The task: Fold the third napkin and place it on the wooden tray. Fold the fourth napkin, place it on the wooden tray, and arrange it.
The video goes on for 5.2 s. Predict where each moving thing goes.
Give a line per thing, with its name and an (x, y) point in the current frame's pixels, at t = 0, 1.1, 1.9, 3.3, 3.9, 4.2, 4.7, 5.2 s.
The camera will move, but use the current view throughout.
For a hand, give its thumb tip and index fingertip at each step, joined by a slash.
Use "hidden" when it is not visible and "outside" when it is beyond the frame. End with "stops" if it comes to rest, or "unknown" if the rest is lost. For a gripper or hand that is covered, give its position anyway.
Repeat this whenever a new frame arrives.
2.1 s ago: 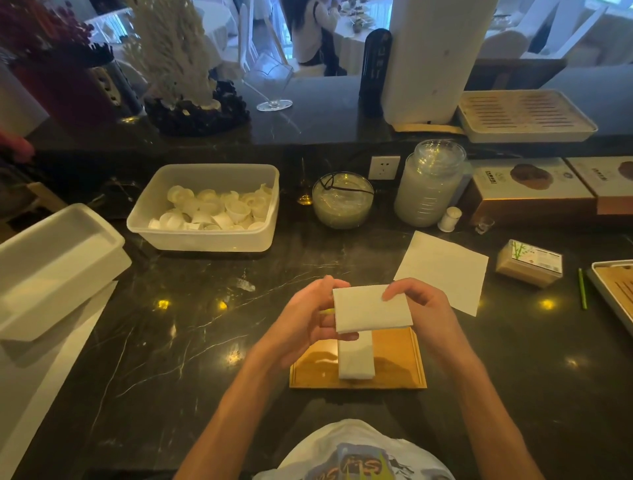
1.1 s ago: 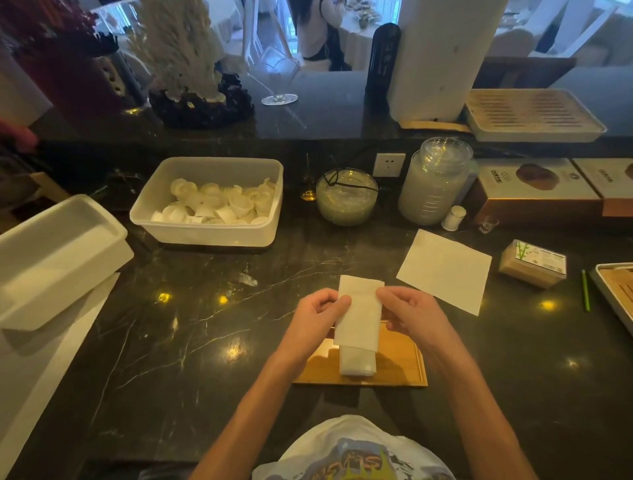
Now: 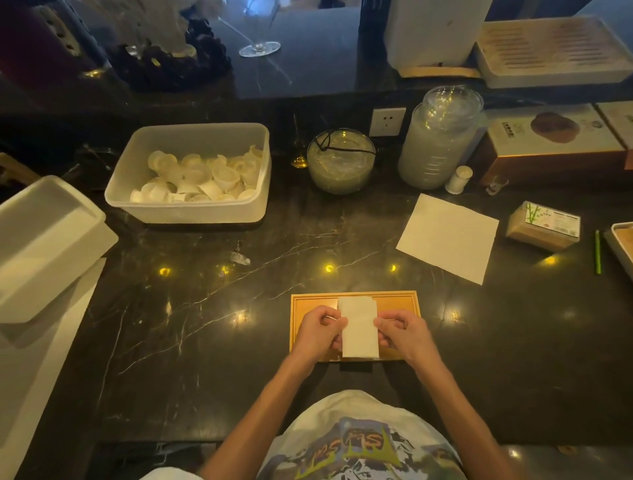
white paper napkin: (449, 237) (449, 237) (449, 237) (449, 237) (449, 237) (448, 237) (437, 237) (368, 275)
left hand: (343, 318)/(340, 318) (355, 324)/(352, 302) (344, 337)/(343, 305) (353, 349)/(350, 309) (378, 257)/(367, 261) (406, 238)/(392, 235) (385, 233)/(380, 234) (374, 273)/(373, 252)
right hand: (376, 320)/(376, 318) (360, 319)/(372, 305) (367, 337)/(363, 305) (364, 351)/(362, 311) (457, 266)/(455, 266) (484, 255)/(481, 268) (459, 263)/(461, 262) (408, 336)/(415, 338)

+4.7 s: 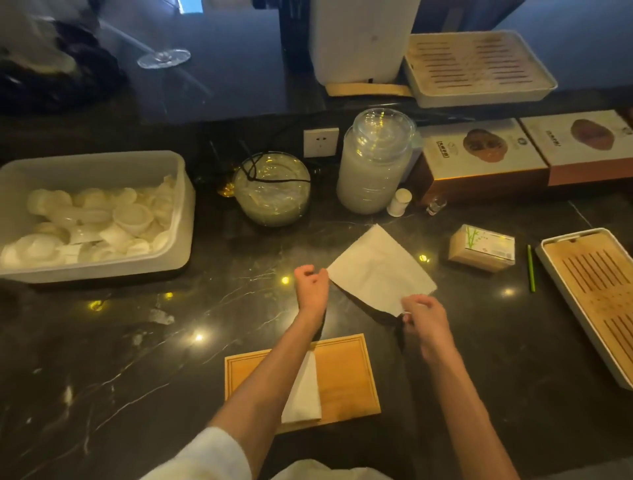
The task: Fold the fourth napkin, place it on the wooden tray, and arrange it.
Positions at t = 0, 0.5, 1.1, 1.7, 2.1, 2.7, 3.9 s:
white paper napkin: (381, 270) (305, 341) (256, 386) (284, 385) (298, 389) (311, 385) (271, 375)
left hand: (325, 272)/(320, 273) (310, 341)/(308, 313) (212, 372)/(213, 342) (225, 394)/(234, 374) (215, 385)/(236, 402) (228, 363)/(242, 357) (239, 356)/(255, 348)
right hand: (403, 302)/(406, 300) (350, 422)/(358, 418) (302, 377)/(299, 351) (340, 375)/(334, 350) (363, 355)/(347, 381) (339, 368)/(324, 375) (297, 356)/(291, 354)

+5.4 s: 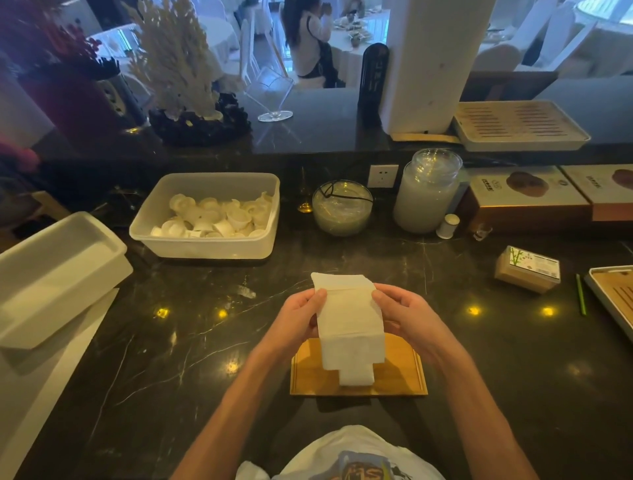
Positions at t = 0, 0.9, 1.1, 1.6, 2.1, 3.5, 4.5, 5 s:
white paper napkin: (349, 320) (365, 319) (362, 317) (355, 311) (365, 316) (350, 318) (351, 323) (352, 329)
left hand: (329, 289)/(341, 292) (343, 300)/(346, 285) (342, 303)/(345, 283) (335, 300)/(337, 281) (331, 300)/(342, 290) (340, 307)/(342, 297) (342, 317)/(339, 300) (344, 324)/(343, 309)
right hand: (370, 291)/(363, 282) (388, 275)/(383, 271) (391, 269)/(378, 266) (366, 304)/(363, 289) (376, 301)/(370, 299) (365, 299)/(363, 298) (370, 310)/(364, 310) (361, 320)/(363, 316)

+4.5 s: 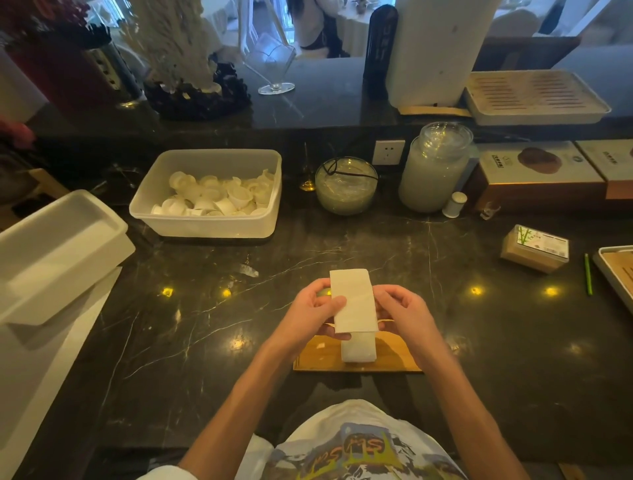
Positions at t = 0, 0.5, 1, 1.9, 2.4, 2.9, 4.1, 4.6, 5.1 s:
white paper napkin: (354, 301) (355, 307) (364, 335) (358, 331) (358, 332) (357, 330) stops
flat rectangular wooden tray: (359, 345) (359, 345) (359, 345) (359, 345) (359, 345) (359, 345) (358, 332) (355, 318) (353, 237)
left hand: (345, 295)/(342, 278) (348, 302)/(346, 287) (348, 340)/(346, 339) (340, 334)/(339, 336) (359, 340)/(353, 319) (353, 341)/(345, 310) (301, 344)/(313, 333) (332, 369)/(326, 339) (336, 292)/(329, 269)
right hand: (374, 288)/(367, 288) (364, 298)/(366, 294) (377, 333)/(374, 322) (377, 331)/(376, 320) (378, 318)/(356, 321) (363, 333)/(371, 305) (415, 331)/(414, 329) (379, 367)/(381, 339) (372, 286)/(374, 268)

